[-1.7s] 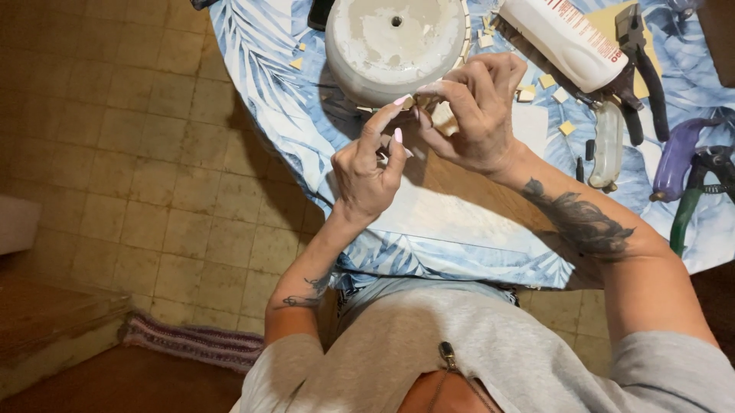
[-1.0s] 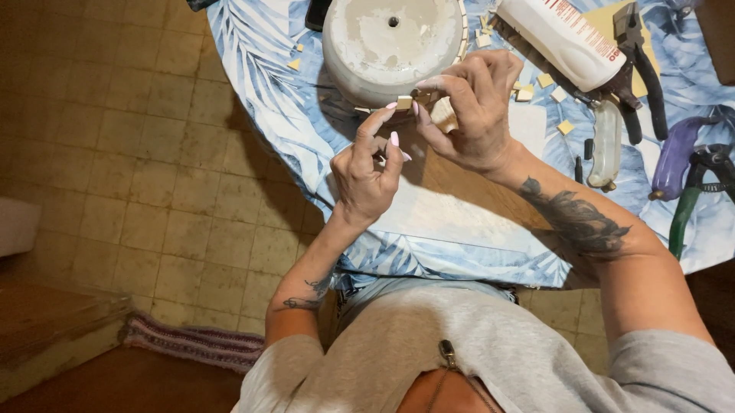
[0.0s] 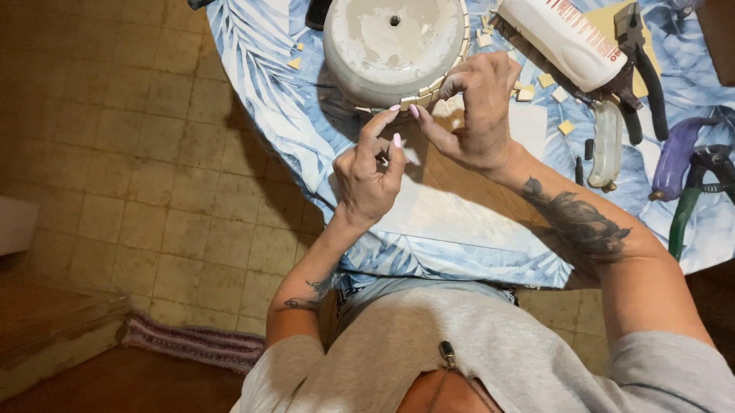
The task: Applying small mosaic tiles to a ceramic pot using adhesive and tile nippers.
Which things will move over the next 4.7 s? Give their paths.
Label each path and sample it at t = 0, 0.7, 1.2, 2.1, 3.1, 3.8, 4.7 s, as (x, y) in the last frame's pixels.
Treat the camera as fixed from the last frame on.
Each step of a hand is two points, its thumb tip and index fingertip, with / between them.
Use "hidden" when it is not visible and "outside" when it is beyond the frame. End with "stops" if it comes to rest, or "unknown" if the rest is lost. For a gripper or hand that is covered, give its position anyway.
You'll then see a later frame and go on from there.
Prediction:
left hand: (393, 139)/(391, 110) (392, 142)/(395, 117) (390, 139)/(395, 113) (387, 140)/(379, 118) (375, 141)/(375, 126) (380, 142)/(380, 127) (384, 142)/(386, 131)
right hand: (417, 99)/(446, 94) (415, 100)/(444, 96) (415, 100)/(444, 92) (447, 118)/(472, 111) (414, 105)/(416, 95) (418, 106)/(425, 90) (410, 103)/(419, 96)

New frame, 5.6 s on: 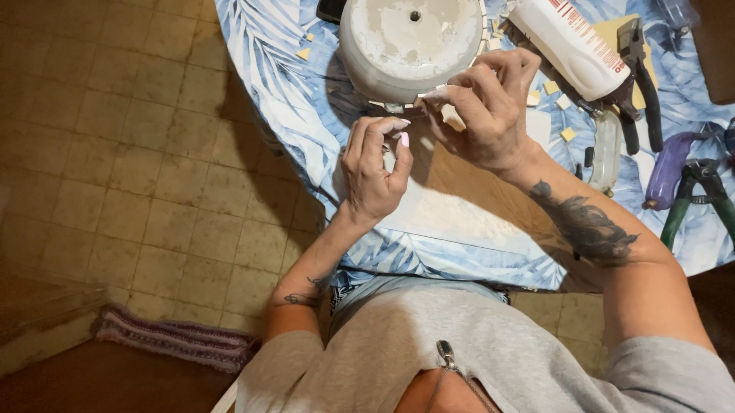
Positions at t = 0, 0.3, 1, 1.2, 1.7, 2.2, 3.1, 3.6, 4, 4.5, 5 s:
right hand: (430, 90)/(439, 92) (422, 137)/(431, 96) (423, 120)/(419, 102) (427, 120)/(414, 102) (417, 119)/(410, 103) (408, 122)/(409, 102) (427, 133)/(422, 107) (430, 136)/(422, 112) (418, 127)/(409, 112) stops

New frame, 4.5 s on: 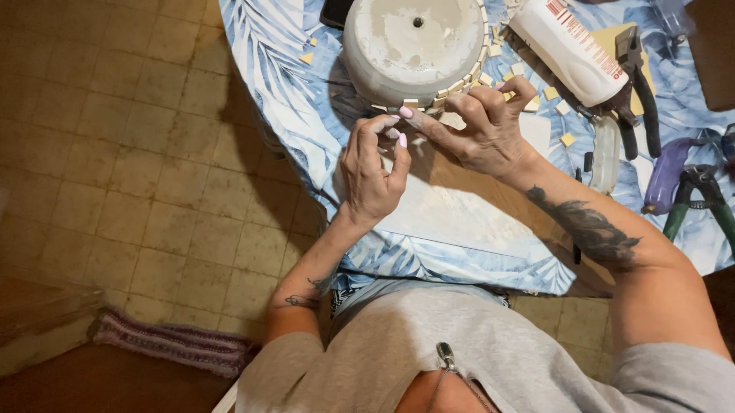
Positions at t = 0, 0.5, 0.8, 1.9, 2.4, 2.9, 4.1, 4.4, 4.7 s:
right hand: (421, 128)/(409, 111) (418, 130)/(409, 113) (416, 130)/(409, 114) (409, 129)/(403, 109) (419, 116)/(401, 108) (424, 109)/(403, 109) (413, 125)/(402, 110) (417, 140)/(408, 115) (462, 148)/(456, 138)

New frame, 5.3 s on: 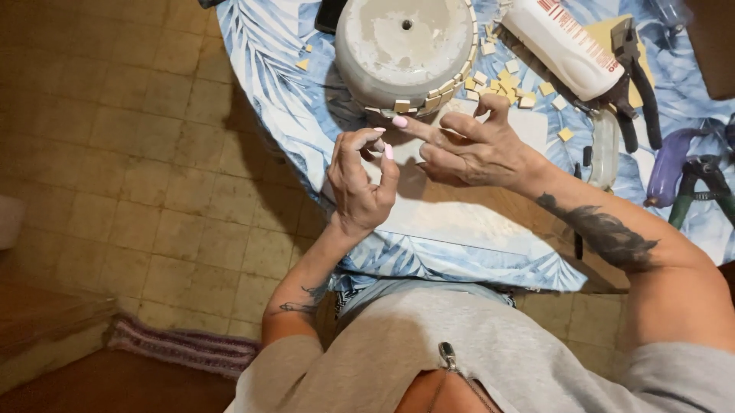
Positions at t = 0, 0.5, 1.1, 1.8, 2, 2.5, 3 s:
left hand: (385, 150)/(380, 134) (378, 149)/(371, 132) (381, 149)/(376, 131) (400, 172)/(399, 157) (359, 152)/(352, 132) (401, 168)/(396, 144) (394, 156)/(395, 147)
right hand: (422, 158)/(425, 151) (419, 139)/(431, 140) (432, 158)/(436, 158) (417, 54)/outside (426, 118)/outside (409, 122)/(406, 42) (417, 108)/(415, 38)

